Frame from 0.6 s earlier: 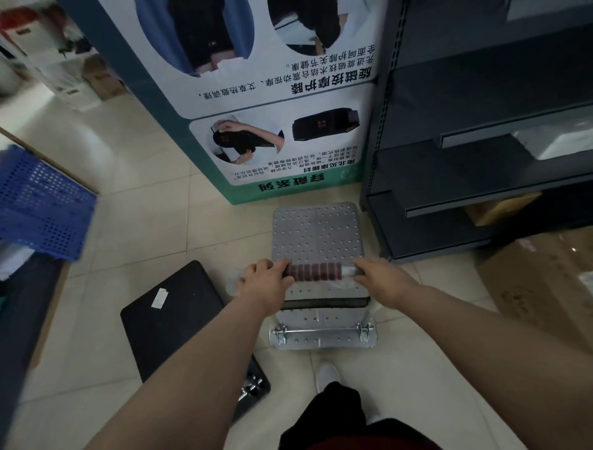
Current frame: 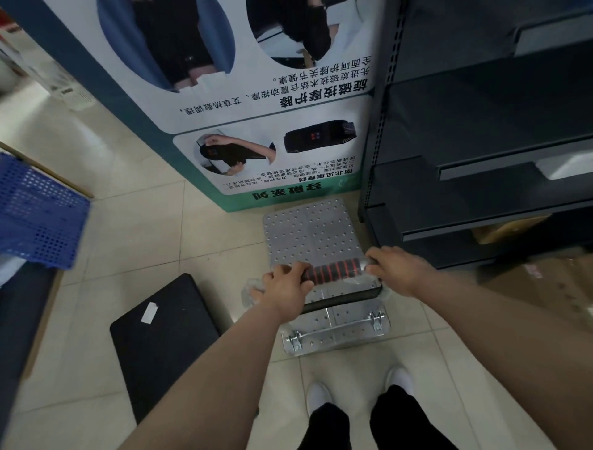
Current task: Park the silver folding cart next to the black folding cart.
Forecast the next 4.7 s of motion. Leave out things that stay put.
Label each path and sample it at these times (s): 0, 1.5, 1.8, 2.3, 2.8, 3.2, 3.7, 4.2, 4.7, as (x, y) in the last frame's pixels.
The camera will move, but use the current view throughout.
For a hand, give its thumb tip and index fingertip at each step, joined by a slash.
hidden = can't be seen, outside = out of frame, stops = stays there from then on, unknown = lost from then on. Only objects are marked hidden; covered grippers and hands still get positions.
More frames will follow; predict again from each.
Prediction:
silver folding cart: (322, 275) (332, 263) stops
black folding cart: (171, 348) (171, 348) (171, 348) (171, 348) (171, 348) (171, 348) outside outside outside
left hand: (309, 278)/(310, 268) (324, 241)/(325, 234) (319, 252)/(315, 232) (276, 303)/(267, 275) outside/(179, 448) outside outside outside outside
right hand: (366, 265)/(370, 267) (376, 239)/(368, 220) (373, 250)/(372, 222) (339, 313)/(341, 282) outside/(267, 424) outside outside outside (133, 446)/(146, 420)

